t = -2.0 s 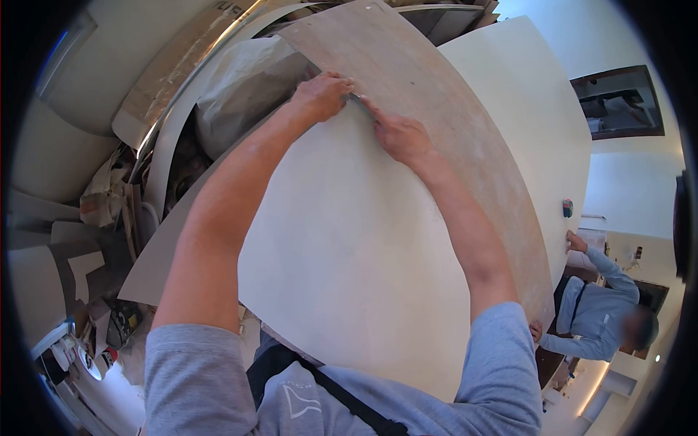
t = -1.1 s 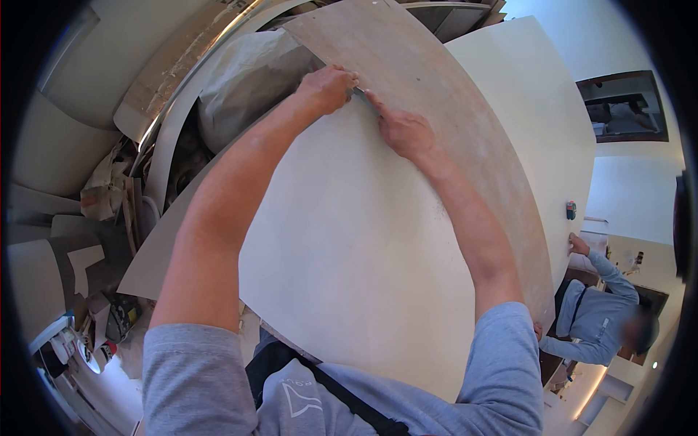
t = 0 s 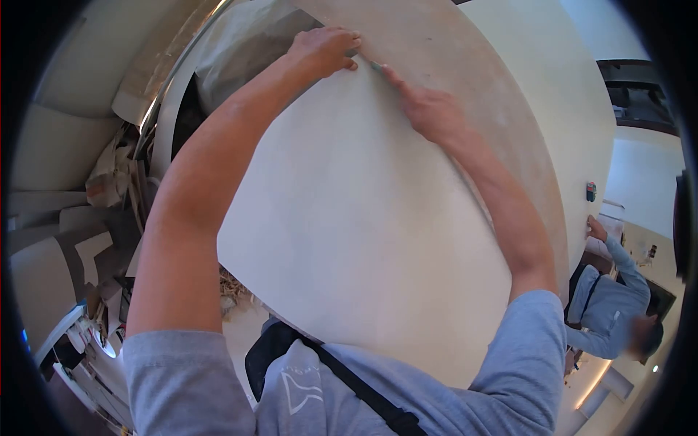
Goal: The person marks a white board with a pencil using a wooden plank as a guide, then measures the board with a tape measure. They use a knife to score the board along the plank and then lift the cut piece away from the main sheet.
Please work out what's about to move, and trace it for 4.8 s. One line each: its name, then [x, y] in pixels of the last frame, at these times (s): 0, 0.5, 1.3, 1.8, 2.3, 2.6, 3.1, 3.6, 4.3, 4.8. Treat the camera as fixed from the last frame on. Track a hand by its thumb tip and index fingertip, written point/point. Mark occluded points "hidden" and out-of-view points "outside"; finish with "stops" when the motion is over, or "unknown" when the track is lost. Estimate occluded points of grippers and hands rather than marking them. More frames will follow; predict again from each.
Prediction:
metal scoring knife: [389, 80] [382, 69] [427, 114] [485, 179] [410, 132] [426, 146] [454, 144] [441, 143] [436, 128] [356, 39]
left hand: [351, 63]/[358, 40] [350, 67]/[356, 48] [351, 62]/[357, 42] [349, 61]/[356, 43] [417, 141]/[416, 141] [422, 151]/[424, 140] [440, 138]/[464, 143] [433, 142]/[442, 136] [431, 129]/[465, 157] [342, 31]/[384, 55]
right hand: [412, 101]/[388, 70] [402, 87]/[382, 56] [437, 131]/[423, 95] [481, 187]/[483, 165] [419, 156]/[424, 128] [490, 146]/[494, 128] stops

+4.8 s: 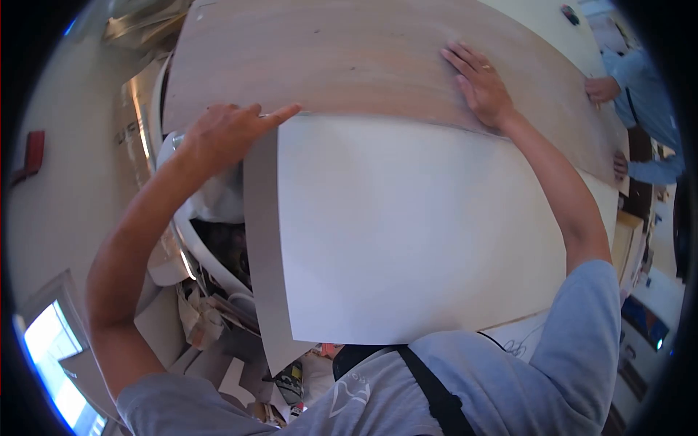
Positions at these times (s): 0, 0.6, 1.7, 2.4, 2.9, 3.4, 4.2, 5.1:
metal scoring knife: [260, 118] [406, 119] [347, 114] [347, 113] [347, 112] [345, 114] [242, 120] [270, 323]
left hand: [243, 124]/[294, 103] [401, 121]/[446, 115] [347, 115]/[394, 106] [354, 117]/[393, 103] [351, 116]/[395, 104] [351, 116]/[394, 105] [229, 127]/[272, 107] [281, 309]/[279, 314]

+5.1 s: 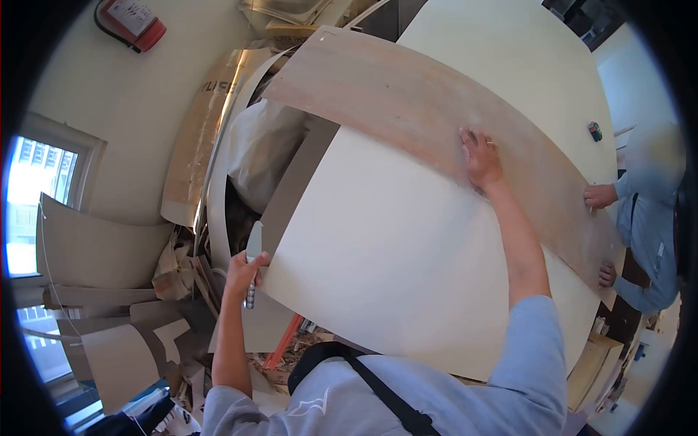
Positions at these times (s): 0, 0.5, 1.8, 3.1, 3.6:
metal scoring knife: [253, 262] [254, 267] [322, 131] [218, 278] [239, 324]
white board piece: [409, 262] [423, 273] [428, 273] [472, 314] [458, 305]
left hand: [269, 254]/[263, 261] [273, 266]/[261, 275] [338, 116]/[338, 123] [214, 249]/[236, 250] [233, 306]/[235, 311]
right hand: [464, 148]/[463, 131] [393, 329]/[395, 288] [395, 362]/[396, 345] [345, 368]/[353, 364] [377, 397]/[386, 384]

